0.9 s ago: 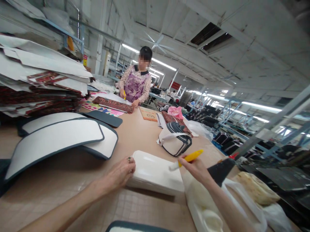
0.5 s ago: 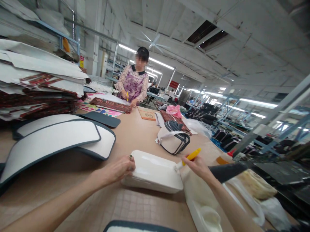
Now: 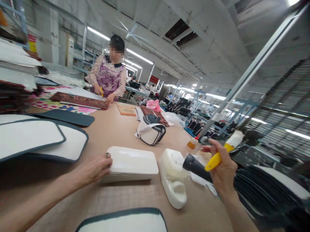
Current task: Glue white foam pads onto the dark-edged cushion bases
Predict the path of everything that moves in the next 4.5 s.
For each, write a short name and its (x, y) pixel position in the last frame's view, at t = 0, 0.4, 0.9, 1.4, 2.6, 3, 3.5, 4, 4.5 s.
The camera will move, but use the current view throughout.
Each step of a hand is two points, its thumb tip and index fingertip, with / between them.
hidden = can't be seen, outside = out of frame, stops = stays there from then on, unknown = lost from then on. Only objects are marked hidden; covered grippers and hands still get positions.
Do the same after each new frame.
yellow-handled glue brush: (222, 153) (222, 175) (210, 161) (148, 158) outside (187, 203) (154, 172) (158, 169) (158, 165)
dark plastic cone: (197, 168) (200, 191) (193, 182) stops
right hand: (206, 150)/(204, 142) (213, 168)/(211, 162) (206, 157)/(206, 148) (140, 158)/(142, 162) outside (174, 204)/(166, 192) (152, 178)/(144, 168) (152, 172)/(146, 166) (153, 168)/(150, 163)

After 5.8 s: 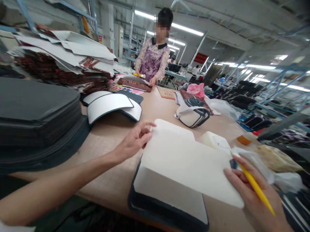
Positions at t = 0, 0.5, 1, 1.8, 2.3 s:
yellow-handled glue brush: (251, 180) (242, 189) (235, 196) (220, 197) (217, 199)
white foam pad: (190, 164) (173, 186) (178, 187) (172, 177) (171, 178)
left hand: (152, 136)/(156, 130) (141, 178)/(148, 167) (138, 180)/(148, 168) (142, 171)/(145, 162) (143, 171)/(145, 162)

